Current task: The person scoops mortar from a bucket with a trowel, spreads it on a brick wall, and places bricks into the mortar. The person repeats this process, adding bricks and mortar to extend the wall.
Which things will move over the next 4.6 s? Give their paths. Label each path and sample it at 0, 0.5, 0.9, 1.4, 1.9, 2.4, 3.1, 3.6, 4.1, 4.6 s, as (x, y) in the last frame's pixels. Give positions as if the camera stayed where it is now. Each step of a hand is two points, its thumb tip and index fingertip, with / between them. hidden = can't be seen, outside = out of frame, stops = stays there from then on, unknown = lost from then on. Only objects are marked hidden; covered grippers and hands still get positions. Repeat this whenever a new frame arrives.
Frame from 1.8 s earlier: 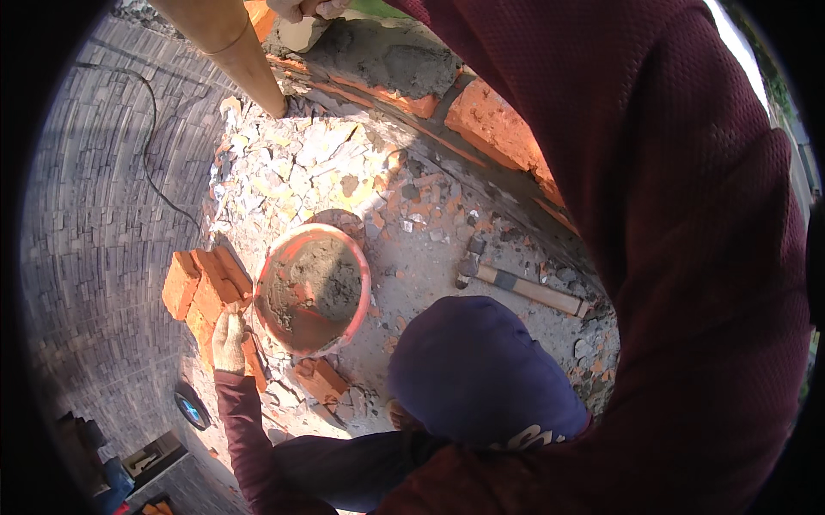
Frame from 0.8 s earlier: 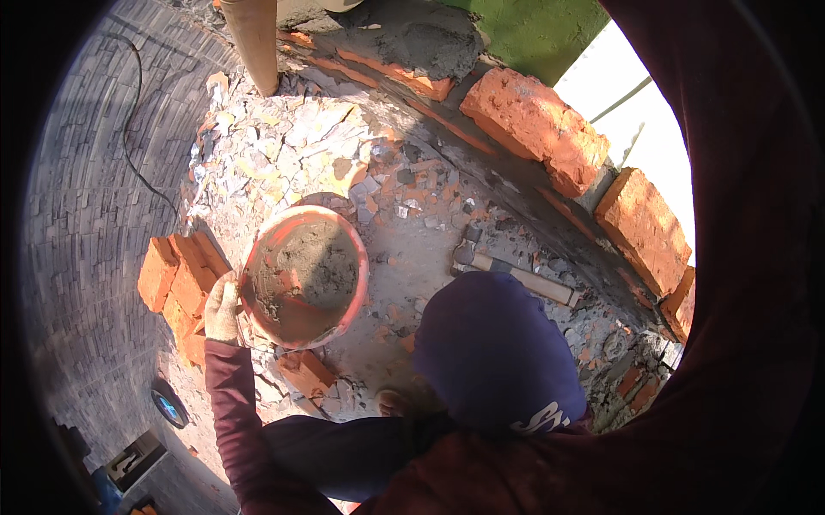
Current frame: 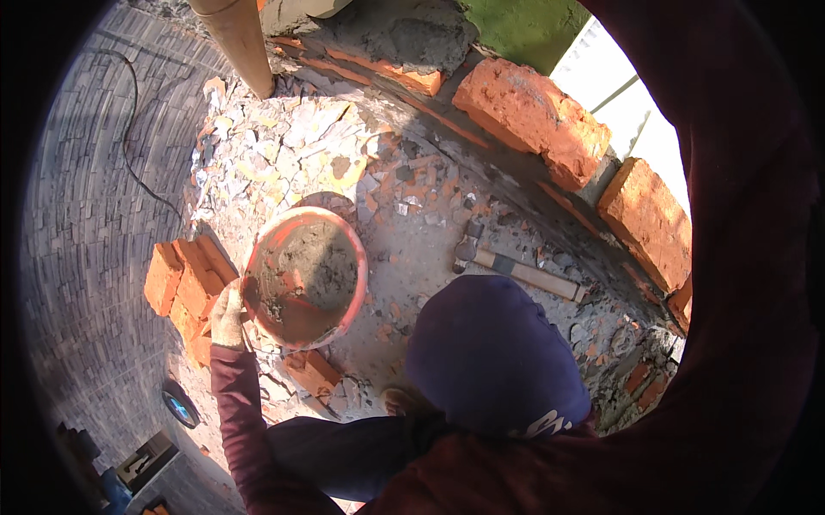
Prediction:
steel trowel with wooden handle: (322, 6) outside (347, 6) (396, 7) (376, 190) (343, 256) (333, 262) stops
orange clay brick: (184, 319) (184, 319) (184, 319) (184, 319) (184, 319) (199, 369) (217, 433) (209, 453) (380, 46) outside
left hand: (233, 288)/(241, 281) (238, 292)/(245, 287) (227, 285)/(231, 278) (225, 299)/(232, 292) (230, 408)/(232, 402) (227, 323)/(198, 346) (235, 431)/(227, 399) (224, 415)/(222, 349) (195, 293)/(179, 297) (268, 326)/(246, 326)
right hand: (419, 29)/(437, 31) (407, 28)/(429, 29) outside/(436, 3) outside/(453, 3) (382, 224)/(367, 204) (313, 314)/(283, 298) (273, 384)/(259, 366) (261, 384)/(221, 410) (452, 101)/outside (327, 10)/outside

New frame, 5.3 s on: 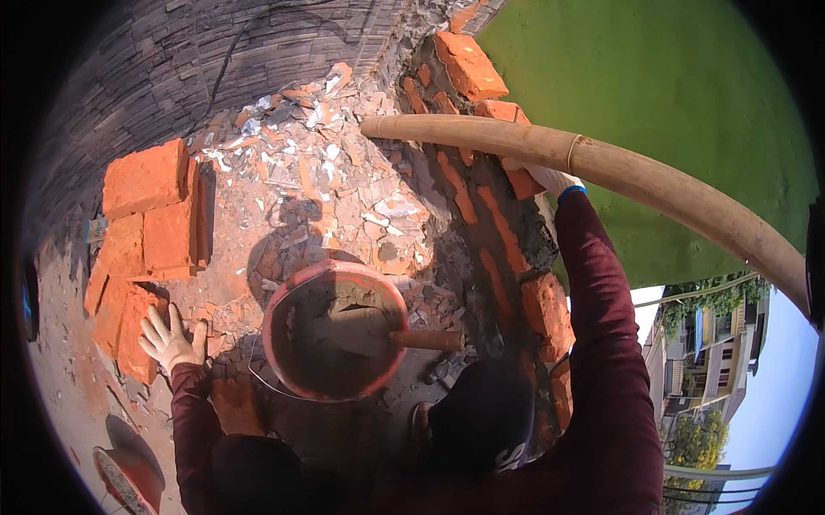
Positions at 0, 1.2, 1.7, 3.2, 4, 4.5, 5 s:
steel trowel with wooden handle: (374, 335) (309, 300) (415, 276) hidden hidden (474, 195) (369, 202)
orange clay brick: (512, 148) (533, 166) (533, 166) (527, 164) stops
left hand: (201, 329)/(170, 308) (351, 257)/(354, 229) (462, 212)/(461, 180) (514, 177)/(517, 158) (515, 178)/(521, 156) (405, 388)/(406, 362) (358, 406)/(353, 379)
right hand: (511, 153)/(517, 138) (388, 347)/(398, 330) (522, 371)/(533, 344) (562, 168)/(562, 151) (557, 145)/(553, 138) (505, 312)/(520, 289) (401, 227)/(404, 228)

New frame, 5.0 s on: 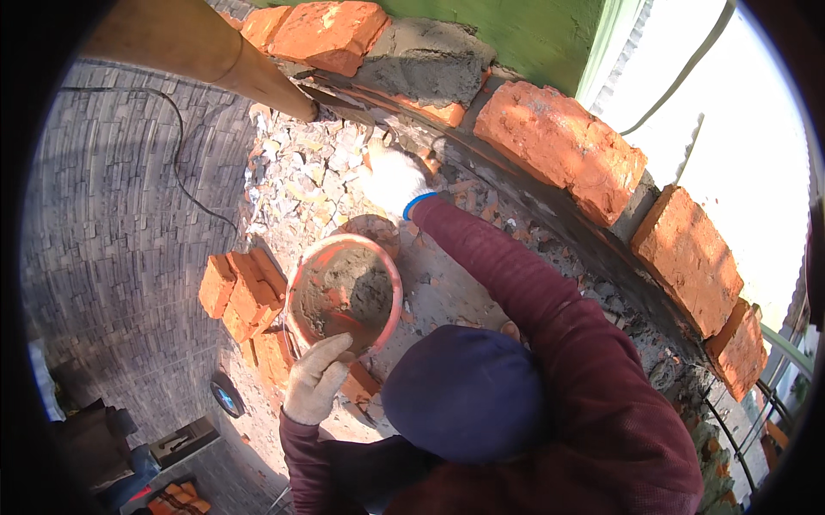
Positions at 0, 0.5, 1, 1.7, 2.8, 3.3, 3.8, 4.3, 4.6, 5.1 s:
steel trowel with wooden handle: (370, 152) (350, 113) (423, 139) (367, 114) (398, 103) (376, 96) (364, 249) (368, 244) (382, 215) (421, 282)
orange bucket of mortar: (344, 297) (344, 297) (344, 297) (344, 297) (344, 297) (344, 297) (370, 274) (398, 262) (413, 267) (417, 267)
left hand: (341, 367)/(345, 341) (361, 364)/(368, 340) (351, 372)/(357, 346) (328, 366)/(334, 345) (364, 415)/(369, 388) (354, 428)/(358, 400) (291, 309)/(276, 297) (307, 283)/(325, 273) (325, 277)/(342, 267) (323, 269)/(338, 253)
right hand: (357, 171)/(371, 163) (341, 154)/(354, 137) (428, 194)/(441, 179) (371, 162)/(375, 149) (428, 159)/(439, 149) (417, 160)/(421, 147) (439, 280)/(421, 244) (417, 246)/(409, 235) (451, 241)/(438, 227) (472, 331)/(470, 311)

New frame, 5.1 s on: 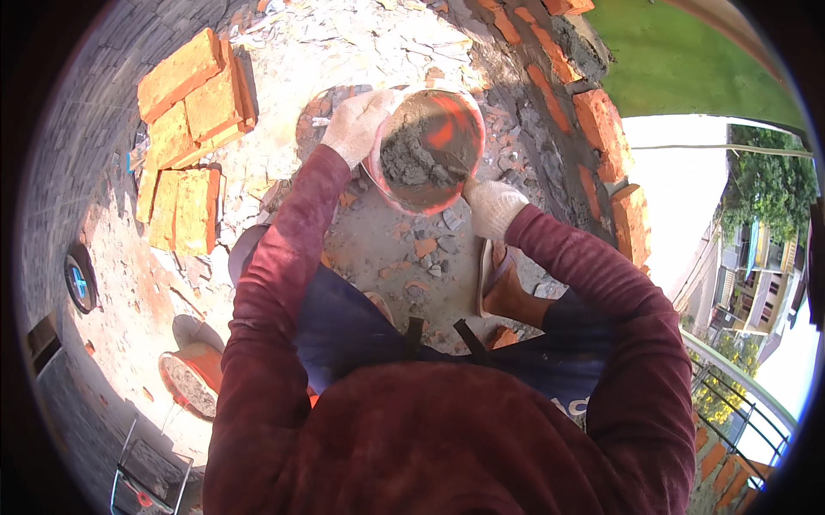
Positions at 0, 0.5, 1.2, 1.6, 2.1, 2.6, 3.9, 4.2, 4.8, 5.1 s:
steel trowel with wooden handle: (445, 161) (436, 153) (461, 130) (479, 148) (484, 149) (465, 183) (506, 187) (633, 117) (630, 100) (629, 97)
orange bucket of mortar: (424, 151) (419, 145) (436, 157) (456, 169) (446, 172) (440, 195) (466, 167) (461, 165) (448, 161) (462, 159)
left hand: (385, 99)/(390, 97) (372, 92)/(379, 97) (395, 106)/(402, 100) (419, 118)/(434, 108) (425, 119)/(440, 108) (424, 148)/(429, 137) (416, 118)/(418, 119) (413, 114)/(416, 118) (387, 116)/(391, 118) (405, 120)/(403, 123)
right hand: (482, 216)/(479, 201) (482, 194)/(477, 180) (491, 188)/(490, 175) (512, 203)/(511, 192) (515, 207)/(512, 191) (502, 249)/(498, 223) (544, 251)/(529, 241) (627, 189)/(626, 179) (623, 140)/(634, 140) (623, 135)/(629, 138)

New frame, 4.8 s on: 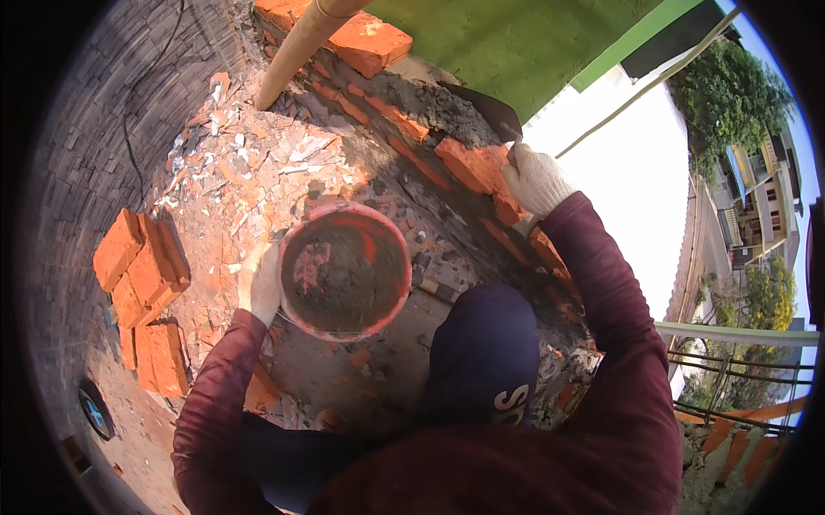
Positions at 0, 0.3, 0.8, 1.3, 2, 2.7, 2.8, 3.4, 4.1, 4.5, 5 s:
steel trowel with wooden handle: (495, 116) (492, 112) (509, 121) (501, 137) (478, 151) (469, 179) (374, 237) (319, 276) (322, 265) (245, 232) (144, 299)
orange bucket of mortar: (344, 272) (349, 268) (351, 280) (340, 281) (347, 279) (322, 294) (309, 299) (295, 291) stops
orange bucket of water: (257, 507) (257, 507) (257, 507) (257, 507) (257, 507) (257, 507) (257, 507) (257, 507) (257, 507) outside (181, 494)
left hand: (271, 252)/(281, 249) (279, 255)/(287, 254) (294, 242)/(305, 241) (281, 248)/(292, 249) (294, 246)/(298, 240) (271, 249)/(281, 252) (256, 247)/(265, 236) (228, 289)/(227, 278) outside outside unknown
right hand: (506, 167)/(522, 158) (503, 161)/(517, 158) (562, 175)/(560, 151) (547, 171)/(555, 175) (529, 168)/(535, 189) (534, 241)/(540, 231) (449, 261)/(445, 243) (388, 264)/(371, 254) (397, 261)/(375, 234) (365, 261)/(335, 232) (230, 360)/(217, 319)

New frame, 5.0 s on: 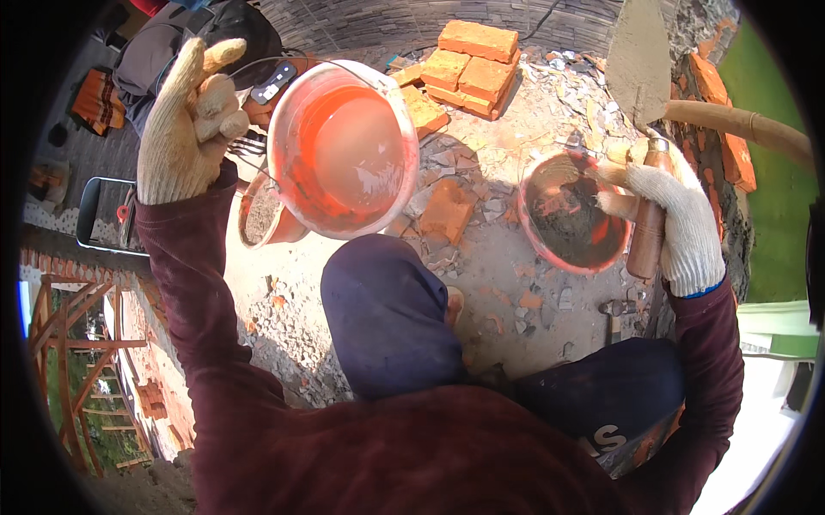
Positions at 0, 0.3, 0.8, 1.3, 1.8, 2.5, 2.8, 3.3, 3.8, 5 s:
steel trowel with wooden handle: (642, 90) (679, 118) (777, 258) (775, 256) (784, 262) (763, 210) (719, 279) (701, 260) (619, 165) (580, 220)
orange bucket of water: (343, 149) (486, 107) (680, 254) (649, 259) (663, 270) (634, 183) (555, 188) (283, 237) (286, 302) (294, 318)
right hand: (639, 169)/(630, 151) (667, 176)/(655, 152) (739, 286)/(735, 261) (736, 306)/(744, 289) (741, 310)/(748, 295) (739, 263)/(734, 243) (733, 222)/(719, 208) (709, 203)/(699, 187) (660, 247)/(656, 225) (633, 250)/(629, 242)

